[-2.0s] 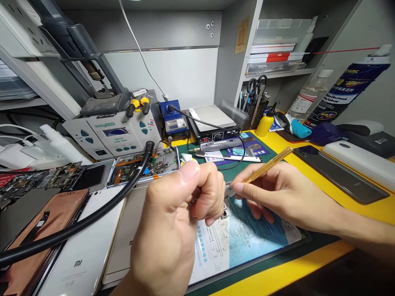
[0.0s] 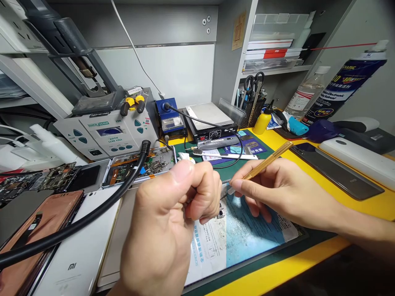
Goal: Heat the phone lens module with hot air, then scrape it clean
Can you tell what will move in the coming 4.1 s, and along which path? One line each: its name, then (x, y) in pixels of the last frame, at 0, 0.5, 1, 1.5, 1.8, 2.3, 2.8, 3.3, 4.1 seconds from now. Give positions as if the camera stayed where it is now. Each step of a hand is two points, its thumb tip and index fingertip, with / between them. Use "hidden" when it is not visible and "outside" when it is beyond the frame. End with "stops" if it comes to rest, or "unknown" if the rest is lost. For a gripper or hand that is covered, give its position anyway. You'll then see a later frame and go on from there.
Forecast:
gold-handled scraper knife: (258, 169) (257, 172) (259, 171) (263, 171) (276, 178) (287, 193) stops
left hand: (199, 153)/(184, 218) (202, 150)/(185, 218) (209, 151)/(184, 217) (204, 154)/(186, 220) (205, 152)/(186, 218) (200, 157)/(187, 218) (207, 156)/(185, 217) (201, 152)/(186, 214) (208, 151)/(185, 216)
right hand: (227, 191)/(237, 194) (223, 197)/(229, 196) (225, 195)/(236, 195) (224, 191)/(238, 194) (227, 199)/(240, 202) (236, 200)/(244, 213) stops

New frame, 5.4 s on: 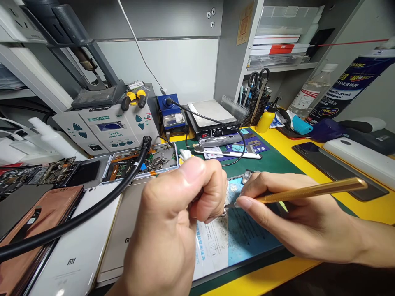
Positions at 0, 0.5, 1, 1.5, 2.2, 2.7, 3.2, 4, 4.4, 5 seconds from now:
gold-handled scraper knife: (296, 194) (291, 184) (290, 183) (282, 184) (279, 185) (282, 184) (283, 187) (285, 194) (278, 192) (274, 190)
left hand: (212, 153)/(191, 215) (213, 144)/(189, 212) (215, 143)/(191, 216) (218, 130)/(192, 214) (218, 150)/(189, 215) (229, 162)/(203, 225) (220, 153)/(208, 226) (215, 154)/(202, 220) (223, 121)/(203, 219) unknown
right hand: (243, 203)/(249, 217) (240, 197)/(242, 207) (240, 196)/(244, 207) (236, 213)/(236, 211) (237, 212)/(233, 210) (231, 202)/(234, 200) unknown

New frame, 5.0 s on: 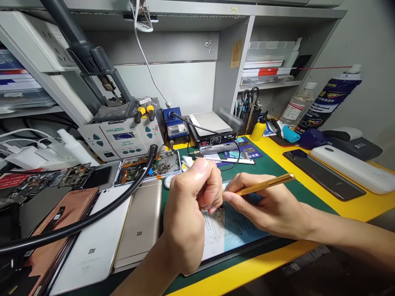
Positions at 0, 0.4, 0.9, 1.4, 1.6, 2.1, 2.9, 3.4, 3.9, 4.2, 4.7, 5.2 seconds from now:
metal tweezers: hidden hidden hidden hidden (196, 176) (202, 188) (203, 186) (204, 189) (206, 194) (207, 196) (205, 192) (206, 193)
left hand: (221, 140)/(206, 205) (207, 141)/(196, 204) (199, 145)/(191, 202) (187, 135)/(201, 193) (185, 136)/(201, 186) (193, 138)/(209, 186) (196, 142)/(212, 192) (200, 144)/(214, 194) (208, 148)/(214, 201) (214, 151)/(218, 202) (203, 149)/(220, 191) (205, 148)/(221, 197)

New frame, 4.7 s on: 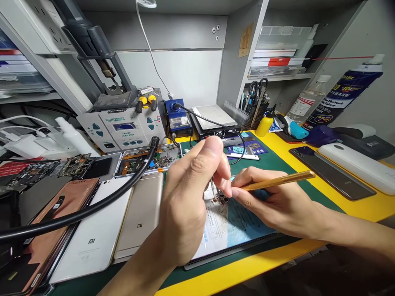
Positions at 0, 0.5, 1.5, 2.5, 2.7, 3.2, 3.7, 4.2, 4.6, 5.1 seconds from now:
gold-handled scraper knife: (272, 183) (276, 185) (275, 186) (270, 174) (270, 174) (272, 171) (275, 169) (274, 168) (274, 168) (274, 172)
left hand: (212, 138)/(229, 185) (213, 137)/(230, 192) (215, 136)/(230, 196) (215, 137)/(230, 198) (213, 138)/(232, 198) (214, 136)/(231, 199) (215, 134)/(233, 195) (214, 135)/(232, 198) (212, 139)/(232, 197) (216, 136)/(232, 195)
right hand: (231, 193)/(231, 196) (233, 195)/(236, 203) (232, 196)/(237, 203) (230, 193)/(238, 197) (231, 194)/(238, 196) (235, 183)/(243, 191) (236, 186)/(245, 189) (231, 187)/(247, 189) (230, 188)/(245, 189) (229, 190)/(239, 188)

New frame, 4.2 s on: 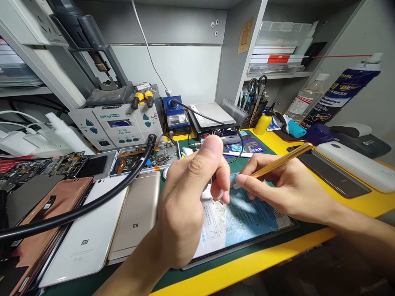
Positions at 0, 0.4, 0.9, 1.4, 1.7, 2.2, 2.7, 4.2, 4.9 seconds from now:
gold-handled scraper knife: (273, 166) (273, 166) (273, 170) (266, 163) (266, 163) (263, 165) (261, 164) (268, 162) (263, 164)
small phone lens module: (219, 201) (220, 200) (220, 200) (221, 201) (225, 201) (229, 203) stops
left hand: (212, 131)/(231, 197) (211, 135)/(231, 196) (214, 133)/(231, 194) (216, 133)/(229, 201) (218, 129)/(225, 196) (224, 126)/(218, 195) (220, 128)/(217, 198) (213, 135)/(223, 200) (223, 133)/(223, 199)
right hand: (229, 186)/(245, 188) (229, 187)/(243, 187) (228, 189)/(238, 186) (228, 186)/(237, 185) (227, 184)/(239, 185) (225, 185)/(238, 185) (226, 188)/(237, 186) (226, 183)/(246, 186) (225, 185)/(239, 185)

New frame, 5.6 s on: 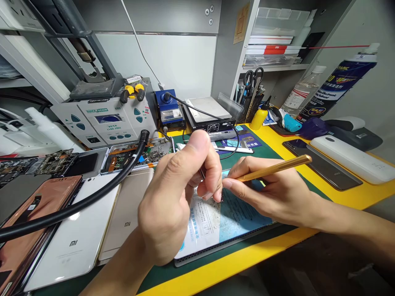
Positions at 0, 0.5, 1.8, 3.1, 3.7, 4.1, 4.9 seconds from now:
gold-handled scraper knife: (267, 172) (267, 172) (271, 179) (268, 169) (268, 167) (269, 165) (274, 161)
metal tweezers: (202, 173) (202, 174) (201, 186) (202, 184) (203, 181) stops
small phone lens module: (220, 200) (218, 200) (210, 201) (212, 200) (217, 198) stops
left hand: (219, 125)/(216, 199) (214, 122)/(217, 199) (205, 138)/(215, 196) (203, 134)/(213, 195) (204, 138)/(215, 198) (203, 140)/(215, 195) (205, 135)/(219, 195)
right hand: (220, 195)/(232, 192) (220, 196)/(231, 192) (223, 190)/(232, 192) (225, 190)/(236, 194) (226, 187)/(237, 191) (226, 188)/(239, 190) (229, 185)/(244, 185)

